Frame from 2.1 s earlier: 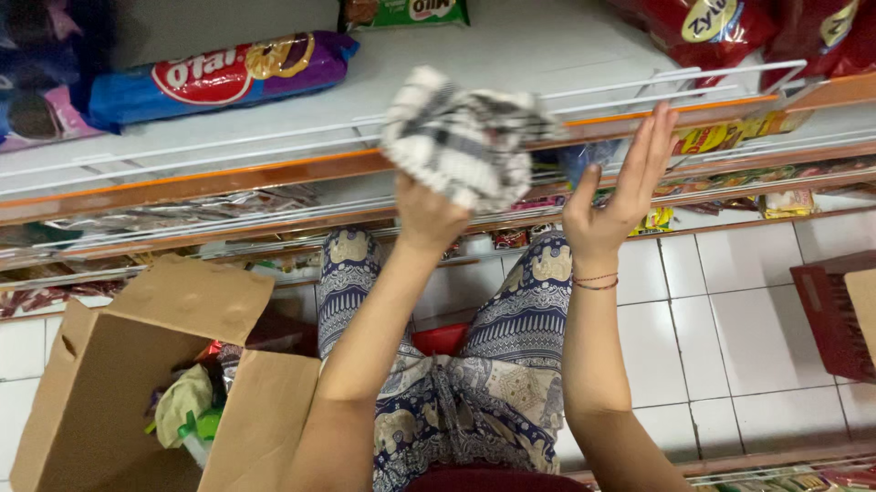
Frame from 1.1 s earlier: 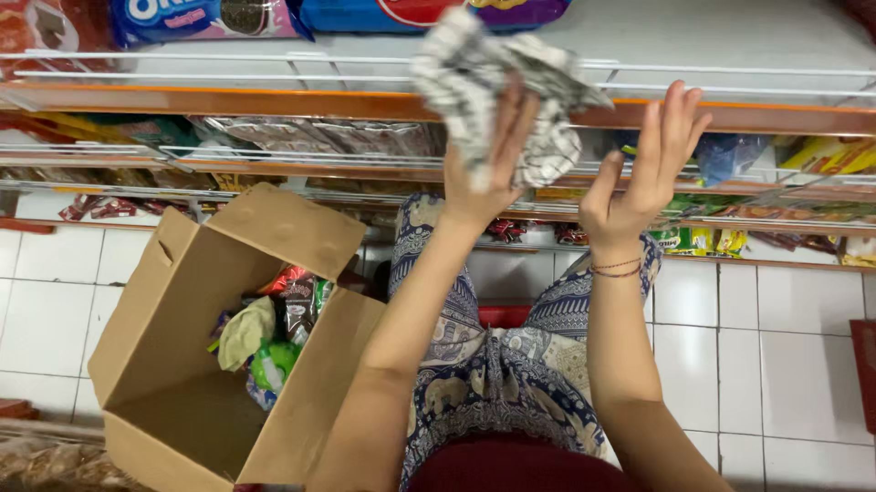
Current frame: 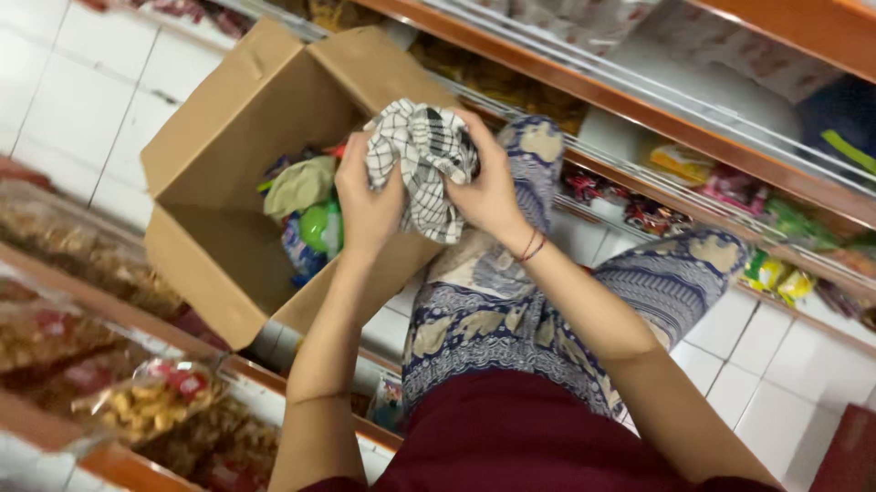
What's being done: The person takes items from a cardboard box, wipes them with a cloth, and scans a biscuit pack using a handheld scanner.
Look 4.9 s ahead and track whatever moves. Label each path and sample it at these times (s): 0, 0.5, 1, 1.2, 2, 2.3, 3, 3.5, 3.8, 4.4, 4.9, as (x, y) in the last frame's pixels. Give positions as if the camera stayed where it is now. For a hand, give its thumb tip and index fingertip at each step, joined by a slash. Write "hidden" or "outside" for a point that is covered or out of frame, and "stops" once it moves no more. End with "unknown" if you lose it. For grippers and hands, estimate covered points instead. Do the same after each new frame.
black-and-white checkered cloth: (422, 161) (354, 196) (350, 173) (355, 170) (342, 164) stops
green spray bottle: (322, 227) (322, 227) (324, 239) (306, 232) (559, 206) (600, 229) (670, 241) (743, 265) (760, 271) (638, 219) (565, 187)
left hand: (395, 163)/(387, 138) (293, 262)/(310, 212) (325, 266)/(329, 237) (320, 254)/(304, 234) (590, 229)/(571, 144) (652, 210)/(641, 178) (728, 234)/(723, 209) (823, 276)/(824, 239) (858, 298)/(854, 257) (707, 204)/(697, 171) (609, 155)/(597, 137)
right hand: (435, 168)/(444, 109) (358, 191)/(320, 170) (359, 220)/(325, 177) (348, 233)/(312, 186) (499, 259)/(531, 199) (552, 261)/(611, 215) (618, 255)/(664, 229) (679, 258)/(720, 244) (697, 260)/(741, 252) (595, 237)/(646, 201) (534, 225)/(573, 162)

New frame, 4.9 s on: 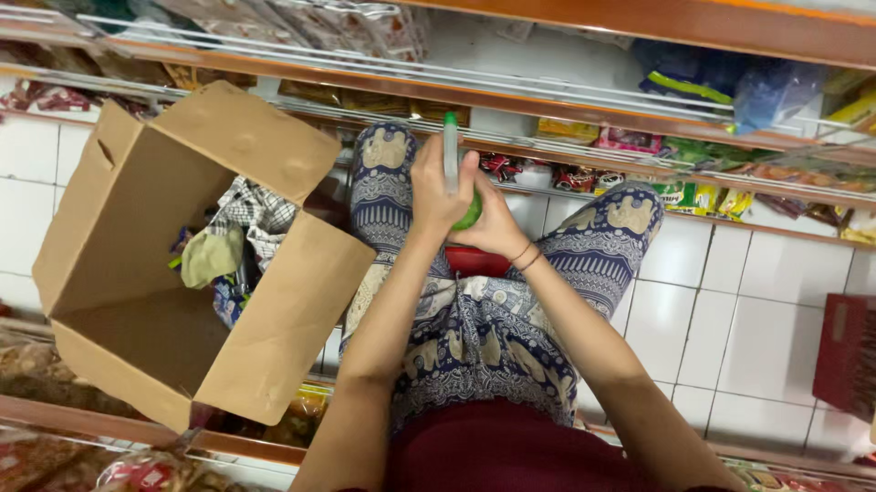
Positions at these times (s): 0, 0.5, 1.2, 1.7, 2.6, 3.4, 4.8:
green spray bottle: (461, 189) (208, 245) (169, 357) (184, 348) (298, 208) stops
pale green rag: (212, 256) (212, 256) (219, 286) (218, 288) (318, 229) (539, 112) (505, 90)
left hand: (474, 152)/(460, 137) (211, 239)/(126, 191) (198, 336)/(128, 339) (209, 331)/(143, 333) (322, 254)/(280, 202) (528, 132)/(557, 113) (494, 113)/(520, 93)
right hand: (443, 233)/(459, 164) (240, 251)/(213, 206) (241, 295)/(209, 286) (212, 292)/(215, 279) (303, 214)/(289, 209) (569, 143)/(603, 96) (653, 183)/(679, 158)

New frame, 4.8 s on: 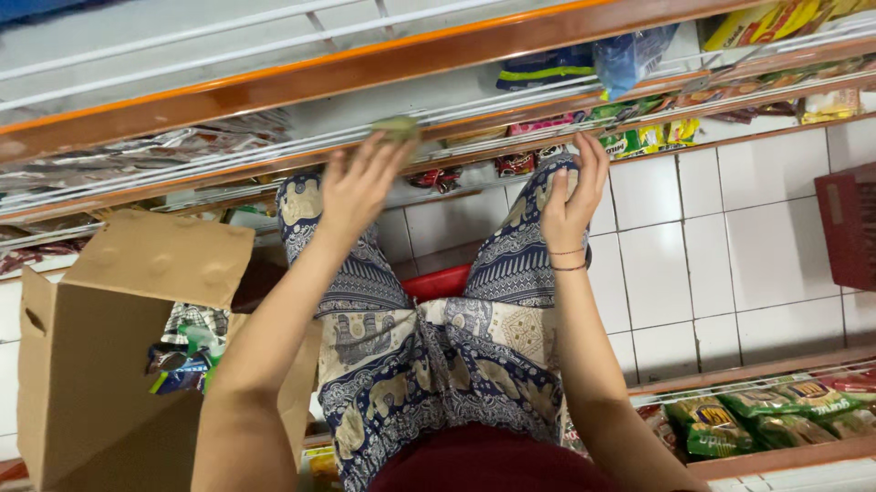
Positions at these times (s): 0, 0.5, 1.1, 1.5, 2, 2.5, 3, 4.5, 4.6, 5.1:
pale green rag: (394, 131) (561, 86) (481, 125) (571, 113) (500, 125) (653, 96) hidden (639, 85) (683, 80) (535, 120)
left hand: (390, 160)/(403, 135) (530, 144)/(562, 106) (467, 157)/(493, 132) (554, 153)/(588, 121) (477, 161)/(508, 137) (603, 137)/(640, 109) (579, 143)/(607, 114) (605, 130)/(640, 98) (648, 124)/(686, 88) (507, 147)/(528, 118)
right hand: (564, 168)/(578, 135) (572, 170)/(590, 139) (600, 173)/(619, 142) (611, 171)/(634, 145) (616, 176)/(640, 146) (612, 180)/(635, 151) (607, 135)/(649, 115) (725, 80)/(733, 72) (710, 102)/(719, 91) (678, 139)/(690, 125)

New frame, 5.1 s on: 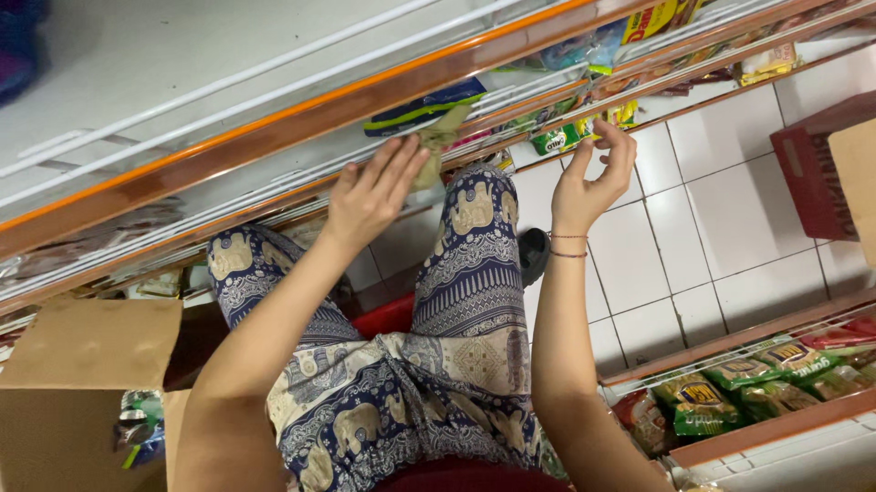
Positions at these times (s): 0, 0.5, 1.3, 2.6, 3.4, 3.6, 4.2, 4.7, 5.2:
black-and-white checkered cloth: (142, 403) (142, 403) (142, 403) (142, 403) (142, 403) (142, 403) (142, 403) (200, 400) (222, 376)
pale green rag: (438, 141) (560, 99) (531, 105) (542, 130) (332, 172) (270, 197) (134, 346) outside (229, 467)
left hand: (415, 170)/(429, 140) (523, 140)/(539, 113) (488, 153)/(499, 123) (535, 195)/(557, 176) (335, 192)/(333, 173) (267, 220)/(263, 197) (109, 399)/(45, 421) outside/(165, 489) (213, 475)/(196, 481)
right hand: (587, 139)/(594, 124) (570, 158)/(577, 142) (573, 164)/(577, 148) (606, 160)/(604, 148) (449, 170)/(445, 156) (394, 187)/(388, 174) (143, 350)/(103, 331) (233, 438)/(187, 423) (244, 394)/(246, 389)

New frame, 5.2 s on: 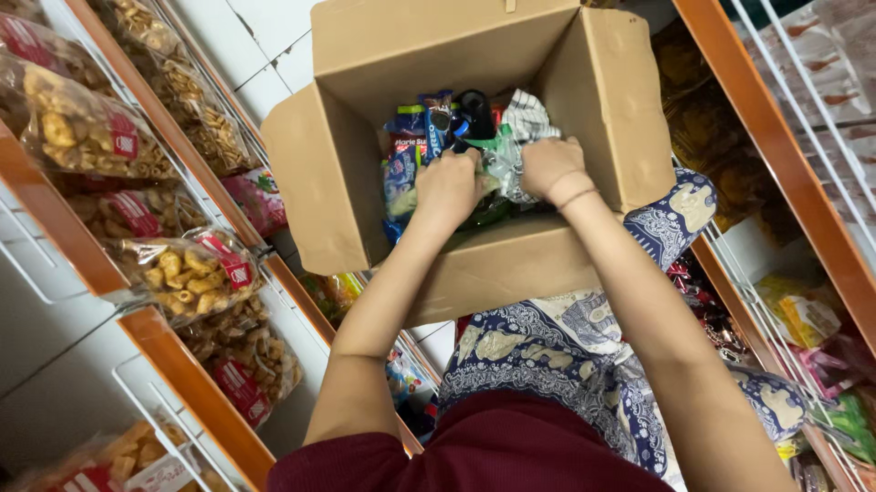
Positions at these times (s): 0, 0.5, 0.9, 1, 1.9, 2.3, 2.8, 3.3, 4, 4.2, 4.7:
black-and-white checkered cloth: (528, 137) (620, 151) (655, 141) (659, 136) (748, 230) (803, 175) (875, 315) (770, 189) outside outside (841, 299)
pale green rag: (472, 184) (456, 95) stops
left hand: (485, 182)/(472, 165) (579, 199)/(569, 106) (619, 159)/(638, 73) (654, 198)/(694, 104) (744, 255)/(824, 186) (787, 198)/(854, 196) outside (765, 226)/(771, 222) outside outside (844, 324)/outside
right hand: (536, 175)/(535, 173) (695, 133)/(656, 116) (740, 183)/(720, 160) (733, 190)/(732, 165) (777, 253)/(772, 221) outside outside outside outside outside outside

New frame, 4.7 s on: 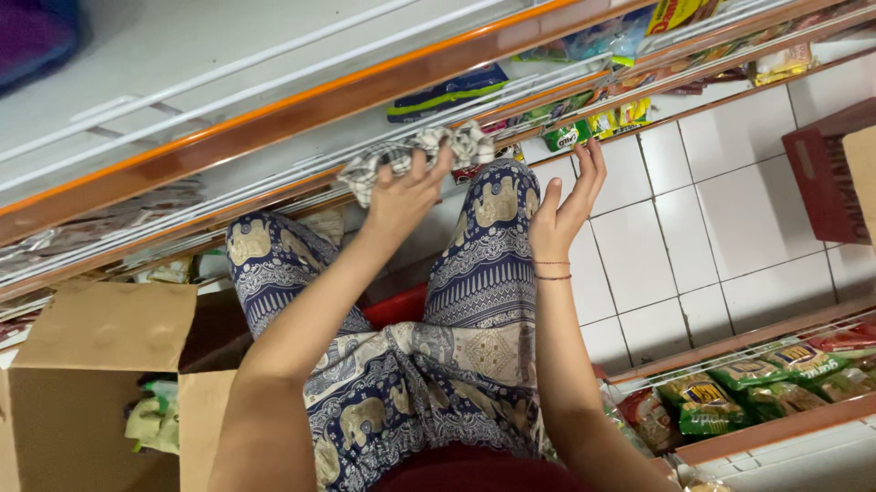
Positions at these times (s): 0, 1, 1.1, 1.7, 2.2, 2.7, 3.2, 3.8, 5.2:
black-and-white checkered cloth: (416, 159) (453, 137) (429, 148) (453, 135) (452, 150) (359, 181) (382, 165) (457, 150) (428, 168)
left hand: (429, 176)/(437, 153) (440, 191)/(447, 159) (425, 192)/(429, 165) (480, 160)/(478, 154) (482, 160)/(467, 142) (376, 196)/(363, 195) (407, 172)/(402, 162) (472, 171)/(472, 157) (473, 173)/(480, 136)
right hand: (557, 177)/(578, 143) (555, 125)/(572, 87) (555, 123)/(567, 91) (563, 122)/(567, 113) (569, 120)/(570, 116) (571, 119)/(577, 108) (564, 126)/(581, 97) (542, 144)/(559, 110) (524, 157)/(521, 141)

